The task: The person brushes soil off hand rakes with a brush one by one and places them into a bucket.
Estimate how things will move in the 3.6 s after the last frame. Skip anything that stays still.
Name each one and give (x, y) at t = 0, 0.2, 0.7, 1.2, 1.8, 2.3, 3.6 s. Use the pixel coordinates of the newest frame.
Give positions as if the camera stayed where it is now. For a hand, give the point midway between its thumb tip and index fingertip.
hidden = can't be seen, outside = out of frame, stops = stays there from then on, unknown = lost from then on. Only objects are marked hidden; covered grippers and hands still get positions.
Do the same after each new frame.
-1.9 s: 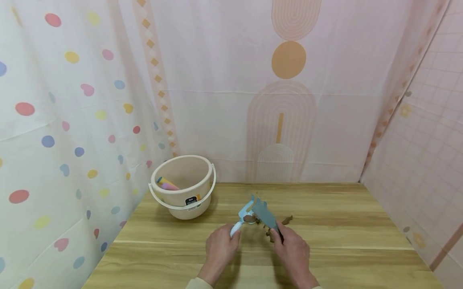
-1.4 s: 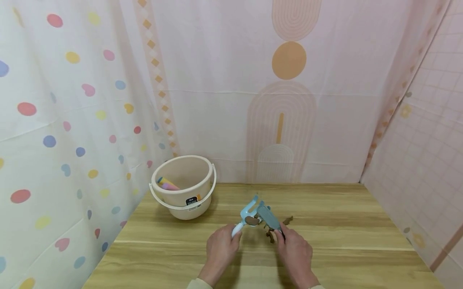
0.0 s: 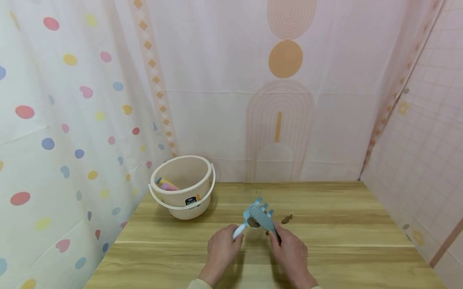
light blue hand rake: (249, 219) (250, 220) (250, 220) (250, 221) (252, 226) (256, 232) (256, 226)
gray-blue cleaning brush: (265, 222) (265, 222) (269, 221) (269, 222) (271, 224) (275, 228) (273, 220)
left hand: (231, 231) (232, 234) (233, 233) (232, 233) (235, 237) (239, 243) (239, 239)
right hand: (261, 227) (261, 226) (265, 227) (264, 229) (266, 229) (270, 233) (268, 225)

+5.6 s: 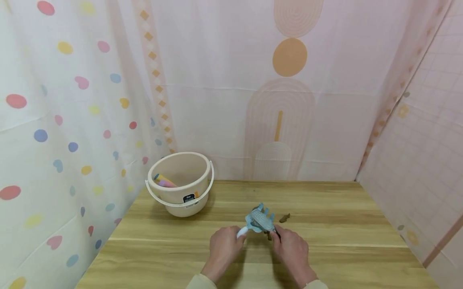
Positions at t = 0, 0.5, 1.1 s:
gray-blue cleaning brush: (265, 224) (272, 215) (270, 223)
right hand: (262, 228) (267, 220) (267, 227)

